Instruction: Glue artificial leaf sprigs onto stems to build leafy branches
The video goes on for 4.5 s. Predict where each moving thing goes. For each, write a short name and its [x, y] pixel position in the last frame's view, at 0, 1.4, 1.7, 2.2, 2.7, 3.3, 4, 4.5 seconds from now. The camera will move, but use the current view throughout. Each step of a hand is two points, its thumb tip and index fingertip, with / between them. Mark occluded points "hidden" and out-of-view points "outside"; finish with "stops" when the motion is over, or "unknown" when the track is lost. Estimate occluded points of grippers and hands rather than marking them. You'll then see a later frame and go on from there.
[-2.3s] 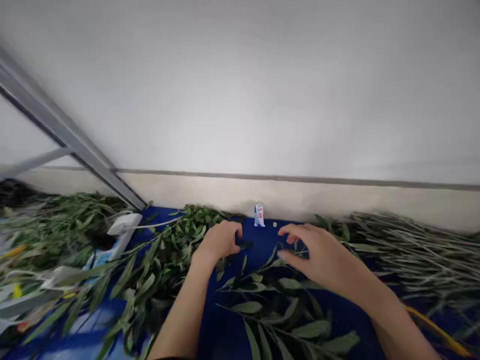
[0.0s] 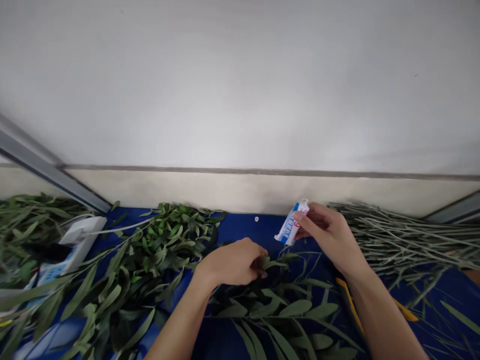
small white and blue glue tube: [293, 223] [295, 223] [287, 234] [332, 226] [325, 229] stops
artificial olive leaf sprig: [271, 264] [255, 212] [239, 211] [251, 217] [252, 215] [253, 218] stops
left hand: [261, 277]/[258, 280] [265, 226]/[255, 243] [233, 217]/[235, 217] [243, 216]/[241, 225] [242, 210]/[244, 221] [242, 211]/[246, 224] [241, 211]/[246, 226] [243, 213]/[247, 228]
right hand: [293, 214]/[293, 221] [292, 208]/[292, 219] [279, 224]/[280, 232] [325, 227]/[319, 231] [314, 228]/[312, 242] [306, 227]/[306, 243] [310, 234]/[315, 246] [311, 237]/[313, 248]

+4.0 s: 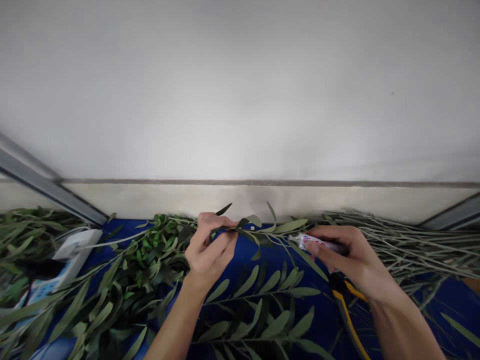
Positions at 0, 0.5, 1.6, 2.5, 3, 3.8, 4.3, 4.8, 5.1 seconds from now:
small white and blue glue tube: [319, 244] [316, 245] [314, 243] [330, 249] [255, 218] [239, 222] [241, 215] stops
artificial olive leaf sprig: [247, 231] [248, 232] [247, 233] [246, 230] [189, 214] [166, 214] [145, 220] [126, 227] [137, 225]
left hand: [233, 225]/[237, 241] [235, 226]/[238, 243] [235, 226]/[237, 245] [232, 224]/[234, 240] [180, 220]/[181, 221] [154, 226]/[161, 223] [133, 230]/[138, 229] [109, 239]/[117, 236] [122, 235]/[128, 233]
right hand: [300, 249]/[306, 260] [301, 251]/[305, 262] [302, 241]/[295, 247] [332, 246]/[317, 240] [251, 219]/[254, 215] [237, 221]/[244, 222] [211, 229]/[206, 229] [206, 236]/[208, 230] [205, 236]/[205, 231]

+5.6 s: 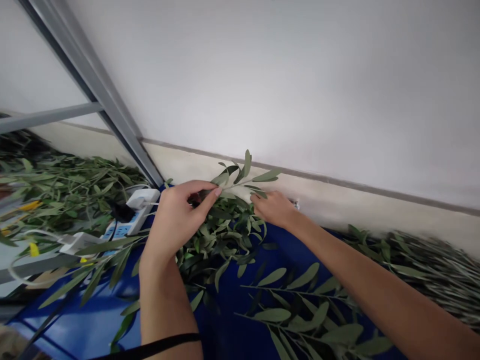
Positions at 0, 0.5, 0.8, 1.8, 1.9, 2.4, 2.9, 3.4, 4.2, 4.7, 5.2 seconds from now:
artificial olive leaf sprig: [230, 186] [259, 182] [262, 182] [331, 225] [333, 228] [336, 227] [334, 227] [336, 231] [307, 223] [300, 242] [291, 233]
small green artificial leaf: hidden [255, 204] [275, 210] [428, 256] [435, 257] [439, 257] [446, 257] [448, 261] [382, 230] hidden hidden
left hand: [222, 191]/[220, 192] [251, 189]/[250, 190] [255, 188]/[251, 189] [342, 227]/[347, 233] [341, 227]/[349, 237] [353, 232]/[360, 236] [346, 229]/[354, 237] [352, 232]/[353, 246] [322, 228]/[314, 237] [313, 252]/[308, 244] [286, 233]/[294, 216]
right hand: [258, 205]/[253, 204] [252, 204]/[247, 197] [272, 210]/[272, 213] [435, 257]/[432, 251] [436, 258]/[438, 254] [433, 251]/[463, 259] [428, 248]/[456, 258] [421, 250]/[446, 260] [393, 229]/[391, 230] [372, 256]/[363, 261] [366, 288]/[360, 291]

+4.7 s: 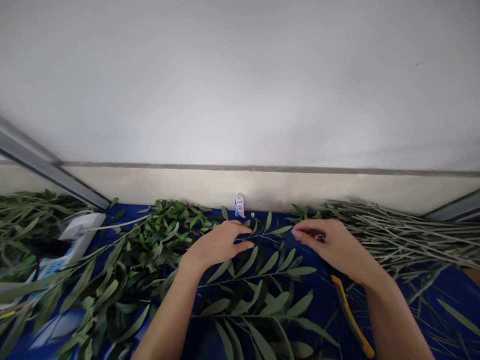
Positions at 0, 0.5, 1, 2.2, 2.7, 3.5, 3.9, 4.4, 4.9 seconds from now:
small white and blue glue tube: [240, 205] [240, 205] [240, 205] [240, 205] [235, 203] [285, 228] stops
artificial olive leaf sprig: [253, 234] [244, 228] [227, 249] stops
artificial olive leaf sprig: [255, 273] [258, 272] [257, 264] [219, 213] [214, 216] [239, 220] stops
left hand: [253, 243]/[254, 235] [228, 231]/[238, 212] [238, 225]/[250, 220] [211, 222]/[206, 230] [189, 220]/[203, 218] [226, 223]/[237, 219] stops
right hand: [295, 234]/[291, 240] [294, 264]/[290, 268] [292, 255]/[287, 253] [292, 232]/[303, 239] [230, 203]/[242, 213] [273, 229]/[274, 232] [273, 227]/[276, 234] stops

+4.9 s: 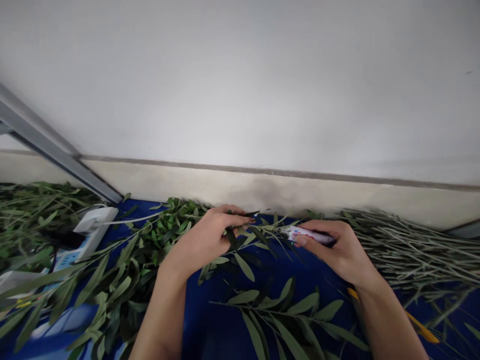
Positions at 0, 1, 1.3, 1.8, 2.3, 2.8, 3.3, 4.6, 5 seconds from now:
small white and blue glue tube: [309, 236] [307, 238] [321, 228] [249, 205] stops
artificial olive leaf sprig: [252, 225] [250, 225] [234, 218] [206, 206] [188, 209] [171, 207] [154, 210] [213, 212] [258, 224]
small green artificial leaf: hidden hidden hidden hidden hidden hidden hidden [279, 206] [319, 228]
left hand: [242, 228]/[255, 224] [237, 228]/[253, 223] [223, 222]/[236, 219] [194, 215]/[202, 215] [179, 219]/[184, 226] [160, 219]/[170, 220] [148, 222]/[155, 228] [199, 221]/[216, 216] [244, 226]/[261, 221]
right hand: [294, 237]/[294, 242] [297, 238]/[295, 242] [318, 225]/[311, 224] [245, 203]/[252, 198] [245, 209]/[253, 211] [216, 221]/[217, 225] [205, 223]/[211, 224] [282, 199]/[286, 195] [306, 229]/[306, 224]

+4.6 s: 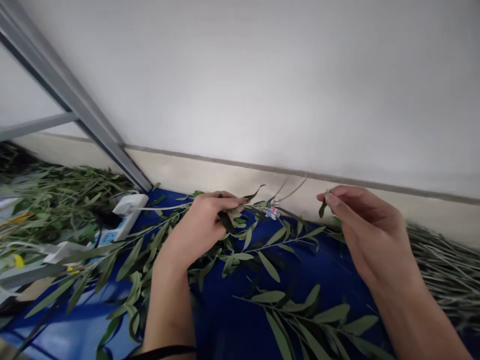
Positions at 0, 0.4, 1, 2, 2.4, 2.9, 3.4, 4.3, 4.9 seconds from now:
artificial olive leaf sprig: [247, 205] [273, 224] [272, 227] [272, 226] [273, 226] [273, 229] [276, 232] [279, 242] [279, 249]
small green artificial leaf: [323, 206] [365, 232] [366, 234] [361, 234] [360, 235] [361, 236] [359, 234] hidden hidden
left hand: [235, 212]/[250, 210] [278, 222]/[293, 219] [280, 222]/[297, 219] [273, 223]/[292, 218] [273, 222]/[292, 218] [271, 227]/[291, 223] [270, 231]/[294, 224] [280, 249]/[279, 249] [271, 251]/[281, 223]
right hand: [328, 199]/[331, 195] [349, 232]/[348, 227] [346, 232]/[351, 233] [341, 230]/[347, 232] [340, 230]/[345, 232] [342, 231]/[354, 236] [342, 229]/[375, 235] [353, 225]/[352, 214] [335, 226]/[337, 223]

